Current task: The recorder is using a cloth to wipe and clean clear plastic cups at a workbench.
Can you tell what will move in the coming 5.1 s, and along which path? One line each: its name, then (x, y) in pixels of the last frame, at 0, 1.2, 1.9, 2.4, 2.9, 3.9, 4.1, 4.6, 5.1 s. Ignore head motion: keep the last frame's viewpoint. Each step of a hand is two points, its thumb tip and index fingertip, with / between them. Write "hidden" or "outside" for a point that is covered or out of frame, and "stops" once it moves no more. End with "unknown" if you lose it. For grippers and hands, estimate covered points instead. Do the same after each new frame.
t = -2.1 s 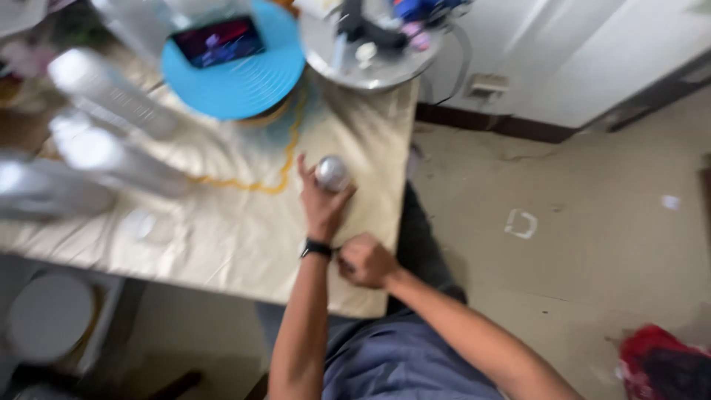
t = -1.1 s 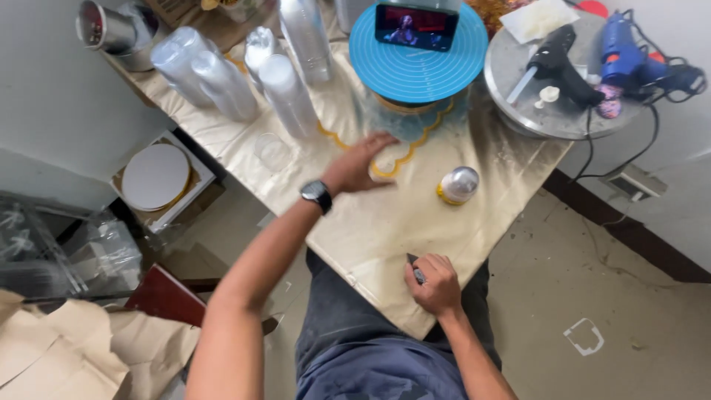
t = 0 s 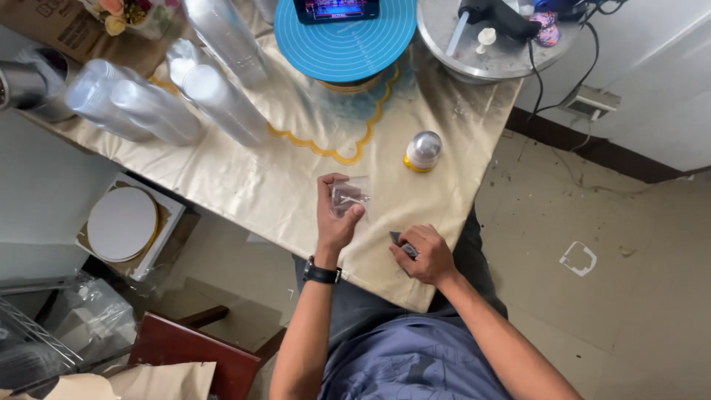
gray cloth: (404, 244) (381, 207) (388, 228) (376, 223) (348, 226) (364, 216) (374, 222) (383, 226) (379, 216)
clear plastic cup: (350, 196) (360, 222) (368, 227) (361, 224) (362, 221) (362, 220) (366, 229) (380, 229) (376, 218)
left hand: (365, 207)/(345, 180) (354, 219)/(364, 200) (350, 221)/(378, 214) (337, 217)/(362, 204) (345, 215)/(363, 215) (356, 217)/(358, 205) (371, 225)/(365, 210) (397, 239)/(381, 212) (391, 222)/(371, 201)
right hand: (393, 247)/(405, 244) (391, 241)/(390, 222) (364, 285)/(372, 240) (384, 241)/(390, 221) (360, 279)/(341, 240) (373, 274)/(363, 232) (379, 267)/(374, 243) (377, 252)/(373, 237) (377, 250)/(372, 229)

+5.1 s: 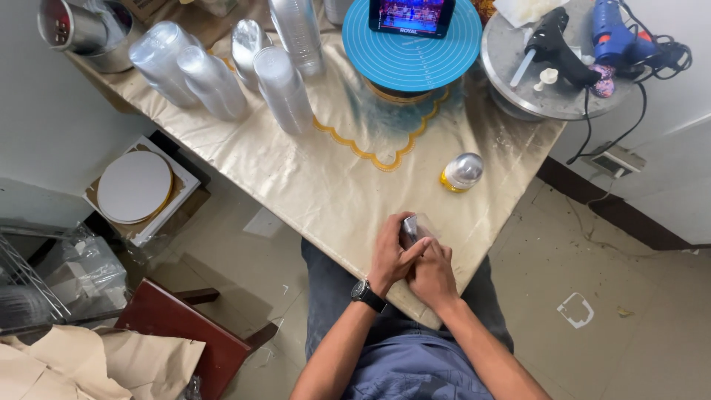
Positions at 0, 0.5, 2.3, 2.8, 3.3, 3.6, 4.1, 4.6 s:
left hand: (428, 238)/(410, 213) (418, 235)/(408, 217) (422, 246)/(406, 221) (413, 238)/(405, 219) (412, 234)/(402, 217) (418, 237)/(406, 219) (422, 237)/(410, 215) (428, 237)/(409, 214)
right hand: (404, 262)/(402, 241) (421, 248)/(418, 245) unknown

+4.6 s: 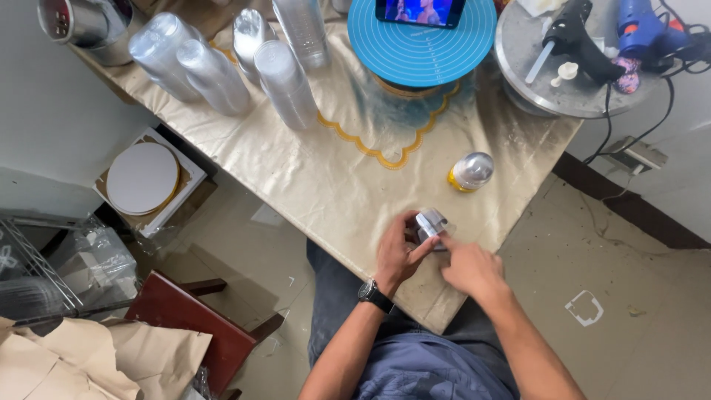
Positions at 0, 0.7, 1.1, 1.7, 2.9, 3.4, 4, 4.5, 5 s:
gray cloth: (429, 227) (424, 241) (436, 253) (428, 281) (468, 265) (464, 274) (462, 278) (467, 281) (467, 274)
clear plastic cup: (431, 228) (422, 239) (431, 250) (413, 273) (397, 200) stops
left hand: (438, 238)/(419, 213) (441, 255)/(410, 220) (429, 259)/(418, 232) (427, 283)/(410, 241) (398, 199)/(382, 152) (299, 57)/(267, 27) (293, 70)/(265, 58) (309, 66)/(261, 48) (312, 72)/(269, 61)
right hand: (447, 266)/(442, 233) (429, 294)/(418, 269) (437, 284)/(424, 268) (428, 360)/(394, 308) (427, 267)/(436, 267) (424, 263)/(435, 267) (424, 267)/(437, 270) stops

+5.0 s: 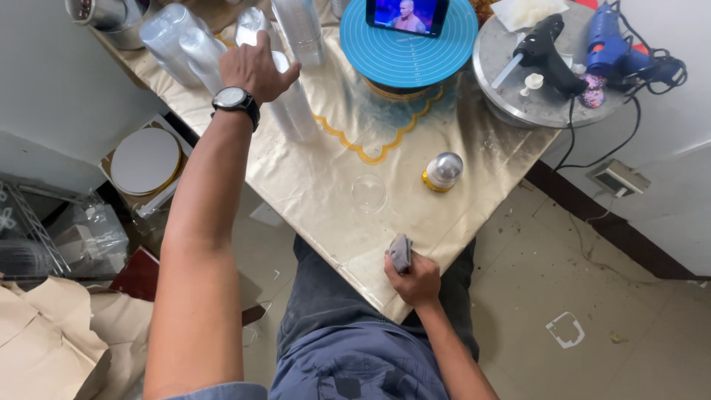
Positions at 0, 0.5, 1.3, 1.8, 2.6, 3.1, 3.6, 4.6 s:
gray cloth: (400, 252) (400, 255) (381, 220) stops
stack of clear plastic cups: (289, 100) (288, 102) (335, 256) (365, 315) (363, 316) (359, 301) (357, 318) (353, 266)
left hand: (298, 68)/(260, 54) (297, 71)/(261, 48) (247, 204)/(289, 184) (363, 284)/(378, 236) (366, 289)/(374, 243) (371, 286)/(360, 236) (355, 334)/(379, 271) (369, 269)/(356, 226)
right hand: (386, 256)/(398, 264) (387, 258)/(398, 260) (429, 255)/(409, 248) (401, 322)/(344, 295) (367, 339)/(358, 295) (349, 336)/(364, 273) (368, 364)/(372, 285) (335, 293)/(376, 245)

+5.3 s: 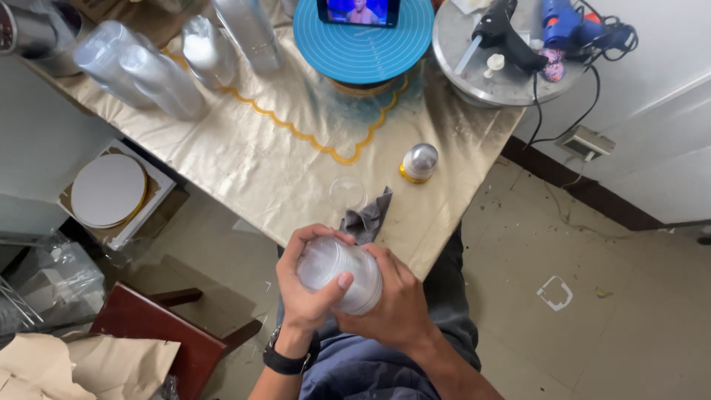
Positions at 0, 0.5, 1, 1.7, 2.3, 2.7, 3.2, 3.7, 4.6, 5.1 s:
stack of clear plastic cups: (347, 278) (405, 273) (418, 293) (381, 281) (370, 258) (375, 258) (391, 279) (400, 292) (364, 289) (373, 279)
clear plastic cup: (322, 264) (244, 165) (310, 168) (310, 176) stops
clear plastic cup: hidden hidden hidden hidden hidden hidden hidden hidden (342, 275) (351, 263)
left hand: (349, 272)/(332, 231) (277, 163)/(227, 136) (331, 179)/(306, 147) (378, 254)/(379, 252) (364, 220)/(362, 219) (365, 226)/(369, 220) (380, 258)/(389, 245) (408, 292)/(409, 260) (367, 270)/(347, 254) (376, 253)/(357, 242)
right hand: (337, 308)/(362, 247) (395, 300)/(420, 256) (398, 305)/(419, 264) (366, 308)/(388, 263) (353, 285)/(385, 238) (361, 287)/(387, 229) (371, 315)/(393, 249) (392, 333)/(403, 265) (355, 314)/(376, 258) (355, 308)/(381, 253)

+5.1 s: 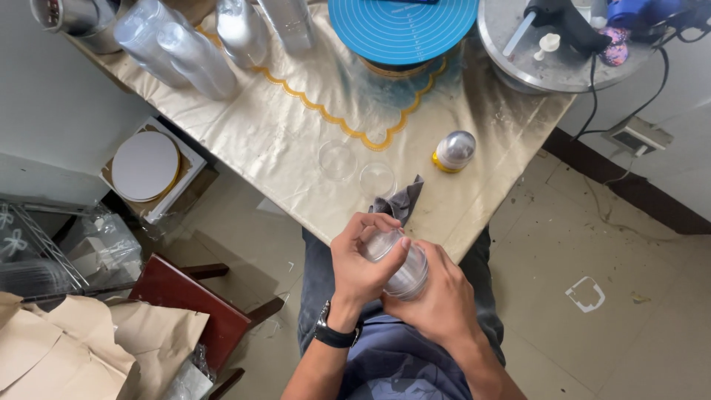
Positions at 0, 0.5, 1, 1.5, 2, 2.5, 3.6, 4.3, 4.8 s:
stack of clear plastic cups: (400, 267) (457, 262) (422, 256) (397, 234) (399, 238) (391, 242) (370, 274) (435, 243) (441, 238)
clear plastic cup: (381, 248) (252, 137) (263, 133) (271, 151) stops
clear plastic cup: hidden hidden hidden hidden hidden hidden (348, 268) (353, 229) (354, 232)
left hand: (404, 241)/(385, 229) (270, 120)/(244, 116) (287, 120)/(260, 104) (411, 225)/(406, 206) (403, 212)/(401, 205) (391, 219)/(387, 209) (366, 249)/(361, 241) (347, 205)/(353, 201) (346, 214)/(351, 204)
right hand: (381, 294)/(409, 241) (430, 273)/(459, 234) (398, 274)/(430, 226) (379, 264)/(410, 211) (383, 257)/(404, 214) (373, 267)/(404, 213) (355, 284)/(385, 237) (407, 266)/(443, 219) (414, 254)/(452, 208)

